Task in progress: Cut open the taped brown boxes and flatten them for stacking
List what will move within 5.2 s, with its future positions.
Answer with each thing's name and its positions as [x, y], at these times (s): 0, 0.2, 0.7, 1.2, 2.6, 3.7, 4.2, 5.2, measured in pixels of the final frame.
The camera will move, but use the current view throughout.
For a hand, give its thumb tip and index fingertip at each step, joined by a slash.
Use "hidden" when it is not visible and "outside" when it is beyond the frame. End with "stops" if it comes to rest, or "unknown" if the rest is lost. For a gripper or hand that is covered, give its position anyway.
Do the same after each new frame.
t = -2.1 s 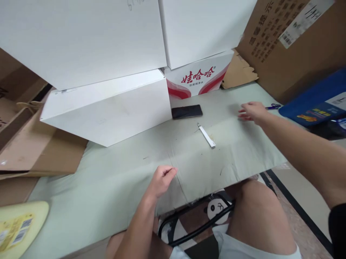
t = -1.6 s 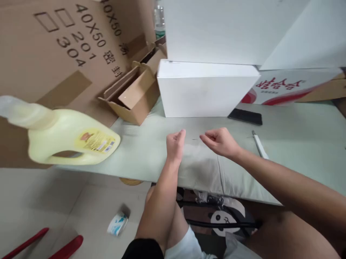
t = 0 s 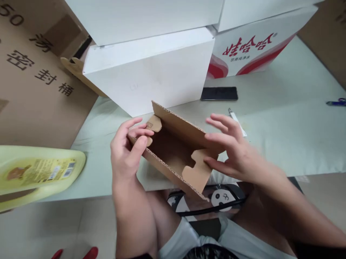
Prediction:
small taped brown box: [176, 151] [174, 159] [166, 146] [217, 152] [213, 143] [212, 142] [180, 140] [194, 140]
white utility knife: [237, 122] [237, 122] [237, 122] hidden [284, 143] [313, 161] [228, 130] hidden
left hand: [147, 134]/[142, 119] [156, 132]/[147, 119] [123, 124]/[131, 124] unknown
right hand: [211, 153]/[200, 138] [201, 186]/[184, 163] [217, 173]/[207, 131] [235, 136]/[230, 113] [255, 131]/[246, 133] [275, 145]/[272, 155] [235, 131]/[224, 123] [215, 141]/[209, 131]

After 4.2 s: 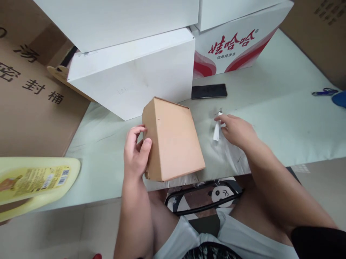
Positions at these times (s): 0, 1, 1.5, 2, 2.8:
small taped brown box: [172, 140] [186, 139] stops
left hand: [150, 138]/[147, 131] [163, 134]/[163, 136] [168, 138]/[168, 136] [166, 138]/[161, 131] [162, 136]/[158, 129]
right hand: [225, 127]/[215, 120] [203, 139]/[197, 130] [205, 139]/[199, 131] [208, 126]/[206, 117] [210, 120]/[204, 115]

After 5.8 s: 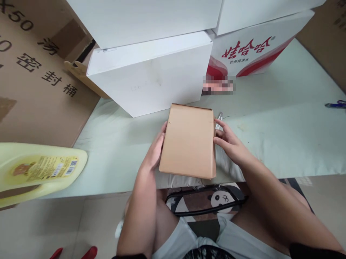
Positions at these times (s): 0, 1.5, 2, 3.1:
small taped brown box: [189, 141] [158, 147] [187, 136] [214, 143]
white utility knife: [218, 122] [229, 144] [234, 125] hidden
left hand: [163, 131]/[170, 122] [156, 160]/[140, 128] [183, 148]/[180, 129] [219, 161]/[213, 144]
right hand: [212, 137]/[212, 119] [217, 136]/[216, 133] [233, 127]/[232, 111] unknown

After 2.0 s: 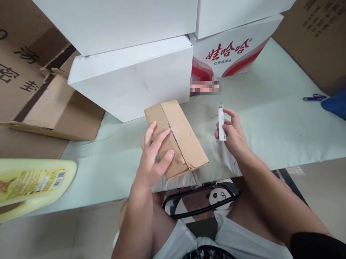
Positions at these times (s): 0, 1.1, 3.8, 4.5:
small taped brown box: [176, 139] [202, 143] [200, 149] [203, 165]
left hand: [172, 150]/[169, 132] [207, 160]/[200, 144] [167, 149]/[156, 127] unknown

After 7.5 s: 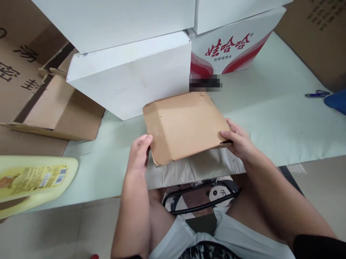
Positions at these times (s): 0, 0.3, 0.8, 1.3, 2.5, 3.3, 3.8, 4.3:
small taped brown box: [187, 127] [185, 145] [184, 148] [184, 154] [180, 146] [183, 148] [182, 140] [179, 110]
small taped brown box: [58, 108] [58, 108] [58, 108] [58, 108] [58, 108] [71, 113] [68, 112] [62, 110]
left hand: [154, 134]/[150, 143] [148, 130]/[141, 135] [152, 135]/[150, 135] [148, 132]/[147, 135] [142, 138]/[135, 131] [61, 133]/[40, 115] [78, 123]/[54, 109] [198, 132]/[178, 118]
right hand: [217, 132]/[215, 125] [217, 142]/[213, 133] [215, 138]/[213, 133] [201, 140]/[198, 130] [197, 145]/[196, 144] [197, 148]/[198, 149] [203, 142]/[199, 140] [292, 103]/[239, 113]

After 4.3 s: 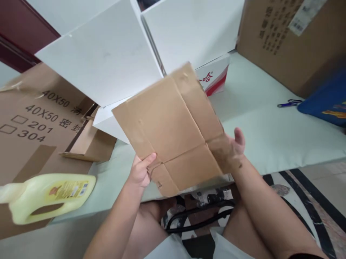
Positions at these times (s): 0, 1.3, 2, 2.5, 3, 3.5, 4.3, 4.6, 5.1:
small taped brown box: [92, 142] [92, 142] [92, 142] [92, 142] [92, 142] [97, 143] [160, 165] [169, 167] [170, 163]
left hand: [158, 153]/[156, 142] [178, 152]/[180, 144] [181, 153]/[181, 144] [181, 152]/[181, 144] [151, 149]/[151, 142] [91, 155]/[82, 161] [158, 205]/[163, 209] [169, 209]/[167, 197] [157, 149]/[156, 140]

